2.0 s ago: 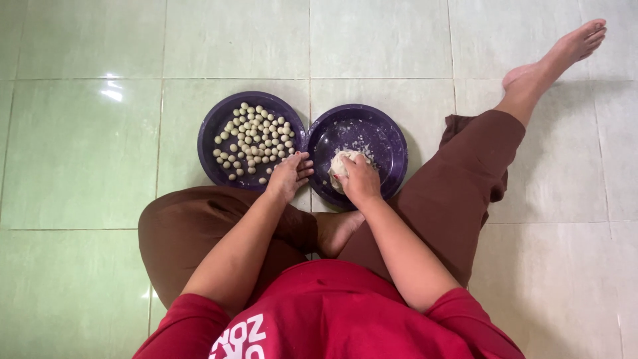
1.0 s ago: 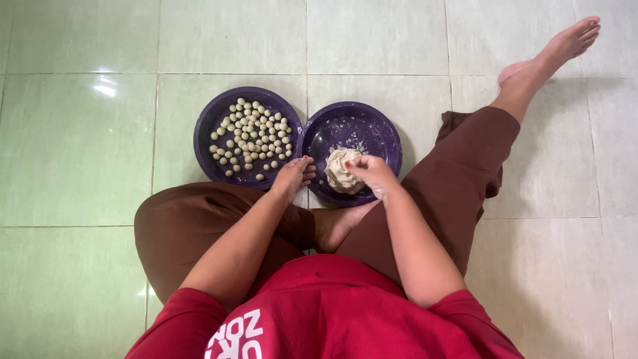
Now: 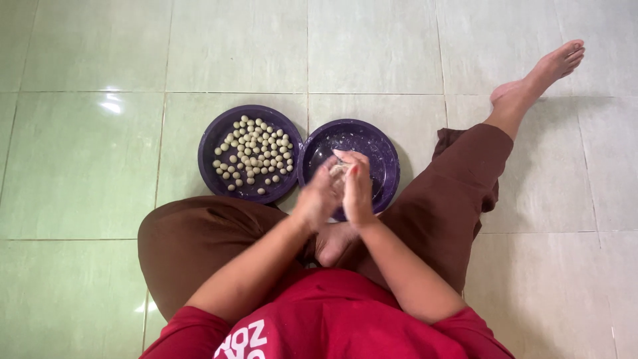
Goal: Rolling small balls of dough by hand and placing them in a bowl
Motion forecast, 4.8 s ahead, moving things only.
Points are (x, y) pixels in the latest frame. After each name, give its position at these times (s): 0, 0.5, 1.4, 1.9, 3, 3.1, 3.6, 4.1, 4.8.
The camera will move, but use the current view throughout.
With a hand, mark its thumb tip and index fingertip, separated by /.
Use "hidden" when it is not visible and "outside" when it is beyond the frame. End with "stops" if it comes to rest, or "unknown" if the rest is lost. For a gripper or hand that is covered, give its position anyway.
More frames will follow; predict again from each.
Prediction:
left hand: (317, 163)/(330, 152) (330, 175)/(335, 159) (292, 174)/(304, 147) (314, 180)/(311, 154) (296, 176)/(315, 153) (287, 174)/(306, 151) (290, 162)/(325, 158) (273, 145)/(277, 145) (292, 157)/(296, 159)
right hand: (345, 169)/(332, 159) (341, 206)/(315, 159) (338, 222)/(320, 169) (335, 224)/(315, 168) (345, 195)/(330, 150) (339, 201)/(323, 157) (335, 202)/(313, 161) (336, 171)/(343, 155) (339, 197)/(339, 176)

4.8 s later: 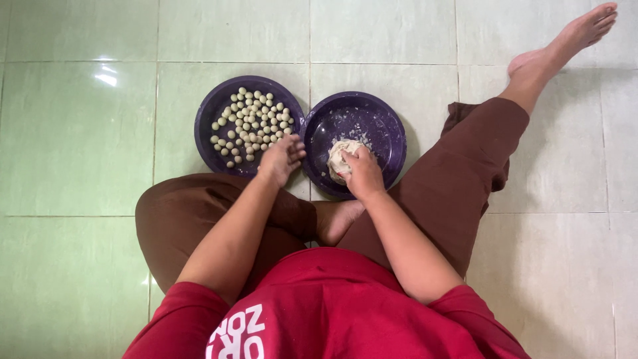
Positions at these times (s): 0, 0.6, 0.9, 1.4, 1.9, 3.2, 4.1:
left hand: (294, 134)/(298, 136) (305, 141)/(310, 144) (306, 142)/(309, 143) (311, 138)/(328, 136) (331, 165)/(330, 144) (330, 167)/(317, 136) (313, 160)/(322, 132)
right hand: (343, 176)/(343, 154) (345, 174)/(350, 167) (345, 175)/(355, 170) (327, 191)/(319, 186) (341, 180)/(318, 143) unknown

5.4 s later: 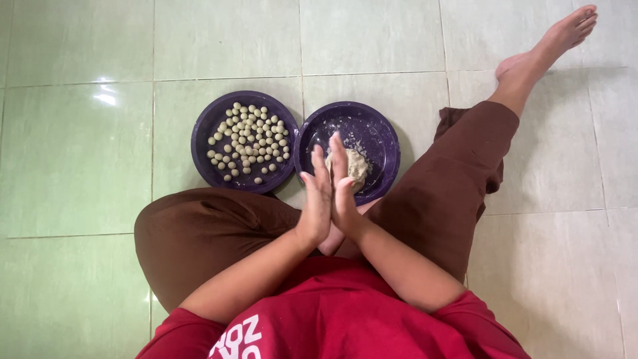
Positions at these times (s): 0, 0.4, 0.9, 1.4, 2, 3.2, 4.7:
left hand: (303, 169)/(314, 143) (296, 163)/(308, 138) (290, 155)/(311, 138) (248, 146)/(260, 148) (207, 135)/(222, 130) (338, 168)/(339, 159) (317, 157)/(320, 157)
right hand: (350, 183)/(331, 142) (353, 187)/(334, 139) (333, 206)/(307, 154) (329, 163)/(334, 140) (355, 168)/(353, 153) (350, 177)/(347, 150) (345, 181)/(342, 166)

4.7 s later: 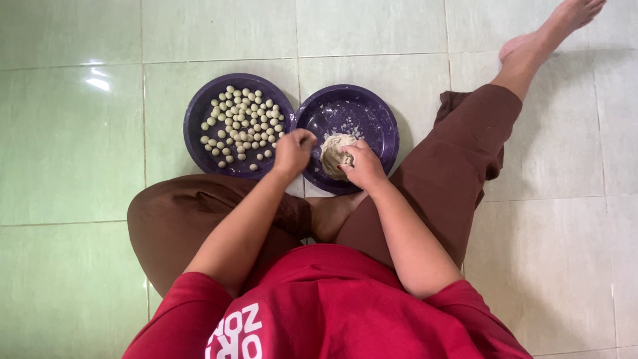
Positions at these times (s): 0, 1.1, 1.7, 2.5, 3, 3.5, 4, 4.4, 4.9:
small dough ball: hidden hidden hidden (326, 143) (331, 149) (330, 155) (329, 156) (311, 156) (327, 148)
left hand: (314, 143)/(317, 142) (333, 168)/(333, 154) (332, 162)/(331, 155) (332, 146)/(328, 135) (330, 149)/(331, 148) (331, 158)/(327, 138) (328, 160)/(329, 151) (313, 141)/(318, 142) (327, 151)/(323, 142)
right hand: (343, 167)/(340, 152) (375, 136)/(368, 134) (359, 149)/(354, 143) (337, 163)/(334, 141) (333, 150)/(335, 148) (333, 158)/(334, 151) (335, 156)/(335, 156) (337, 158)/(336, 152) (327, 162)/(326, 139)

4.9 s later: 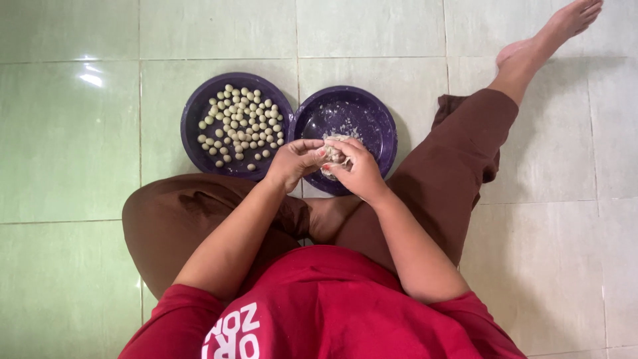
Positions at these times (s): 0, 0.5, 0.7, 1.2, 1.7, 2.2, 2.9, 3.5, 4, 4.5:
small dough ball: (327, 152) (317, 168) (313, 166) hidden hidden hidden hidden hidden hidden hidden
left hand: (327, 154)/(323, 145) (299, 121)/(338, 129) (294, 123)/(333, 123) (302, 139)/(328, 130) (303, 140)/(319, 120) (306, 144)/(314, 121) (310, 146)/(313, 123) (313, 151)/(320, 125) (305, 146)/(313, 122) (301, 145)/(313, 121)
right hand: (327, 166)/(326, 142) (315, 169)/(318, 162) (323, 160)/(317, 147) (349, 169)/(326, 121) (351, 180)/(330, 129) (361, 172)/(339, 129) (357, 173)/(338, 131) (365, 169)/(345, 125) (354, 175)/(336, 131) (364, 165)/(342, 121)

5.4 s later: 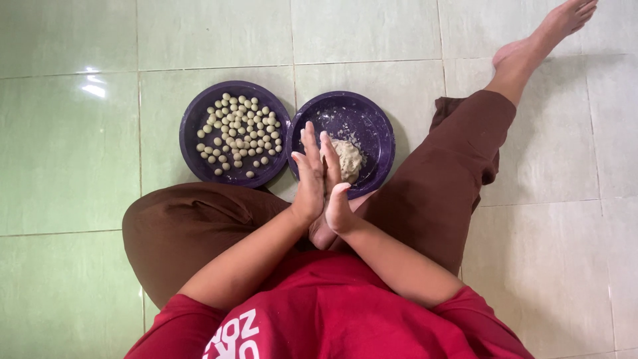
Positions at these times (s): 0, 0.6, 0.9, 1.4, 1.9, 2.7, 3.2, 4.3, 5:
small dough ball: hidden hidden hidden hidden hidden (345, 160) (316, 171) hidden hidden
left hand: (301, 152)/(308, 125) (292, 151)/(328, 156) (233, 120)/(259, 117) (218, 122)/(237, 114) (301, 160)/(308, 161) (307, 164)/(313, 167) (288, 141)/(319, 143) (307, 142)/(329, 138) (300, 153)/(314, 134)
right hand: (344, 193)/(322, 144) (326, 151)/(328, 124) (336, 147)/(336, 129) (344, 151)/(341, 138) (327, 173)/(321, 158) (339, 167)/(335, 160) (321, 171)/(321, 164) (333, 176)/(305, 138) (329, 177)/(303, 139)

